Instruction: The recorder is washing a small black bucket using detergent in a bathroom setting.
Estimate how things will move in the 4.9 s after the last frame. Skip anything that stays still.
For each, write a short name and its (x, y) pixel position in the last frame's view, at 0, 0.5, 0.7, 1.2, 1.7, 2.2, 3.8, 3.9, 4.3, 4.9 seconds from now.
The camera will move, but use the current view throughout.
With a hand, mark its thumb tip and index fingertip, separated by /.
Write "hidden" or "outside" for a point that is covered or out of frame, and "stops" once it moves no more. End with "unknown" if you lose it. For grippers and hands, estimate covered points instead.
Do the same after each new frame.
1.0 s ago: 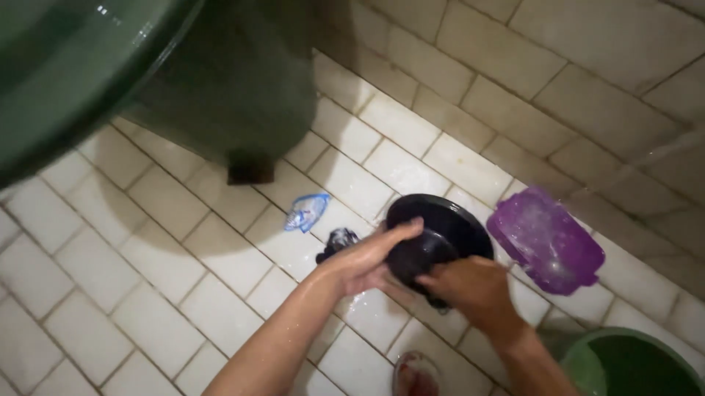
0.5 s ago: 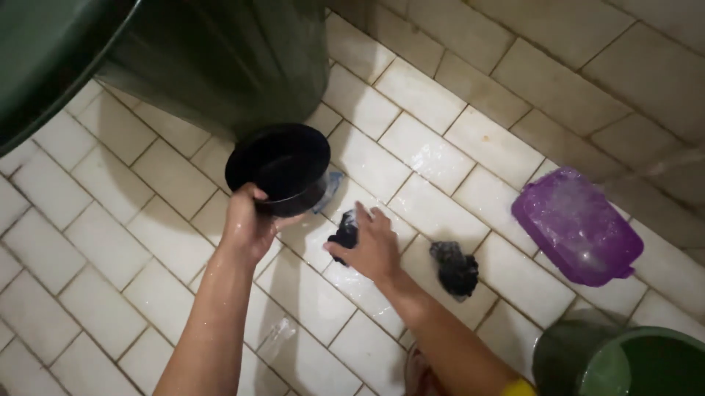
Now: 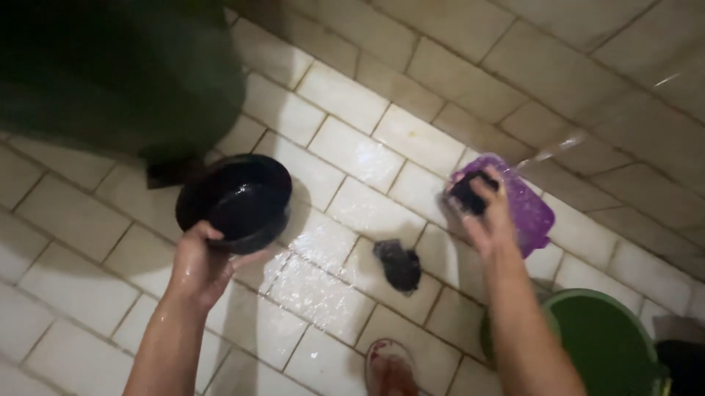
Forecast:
small black bucket: (235, 204) (299, 210) (292, 216) (310, 226) (307, 208) (318, 222) hidden (366, 242) (305, 217) (315, 241)
black scrubbing cloth: (471, 191) (517, 177) (424, 198) (310, 251) hidden hidden hidden hidden (419, 266) (412, 277)
left hand: (219, 230)/(243, 210) (275, 233)/(274, 211) (274, 237)/(255, 205) (293, 238)/(271, 192) (296, 222)/(275, 181) (292, 180)/(301, 184) unknown
right hand: (468, 182)/(476, 168) (526, 156)/(511, 169) (451, 180)/(430, 179) (319, 247)/(309, 217) (326, 217)/(313, 193) (322, 267)/(325, 247) (457, 205)/(420, 194) (452, 208)/(417, 202) (426, 235)/(418, 253) (405, 274)/(417, 263)

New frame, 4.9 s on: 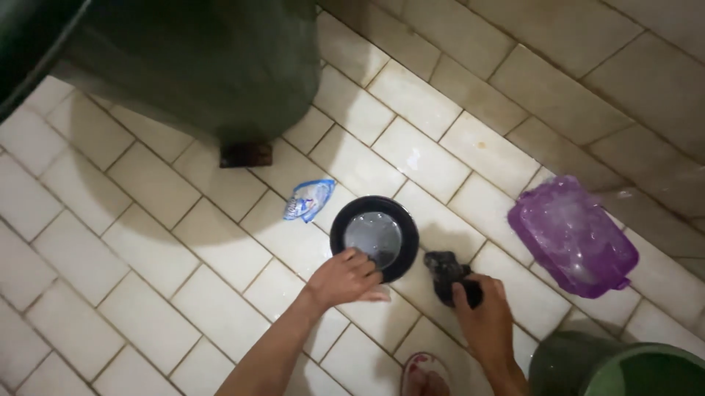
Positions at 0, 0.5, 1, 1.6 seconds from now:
small black bucket: (374, 239) (385, 240) (385, 240) (399, 239)
black scrubbing cloth: (469, 293) (397, 328) (418, 313) (410, 303)
blue and white detergent sachet: (308, 200) (311, 191) (355, 237) (373, 248)
left hand: (380, 288)/(365, 280) (317, 200)/(312, 189) (376, 246)/(356, 238) (359, 253)/(359, 250)
right hand: (455, 287)/(469, 278) (388, 329)/(394, 318) (428, 285)/(418, 282) (413, 273)/(410, 275)

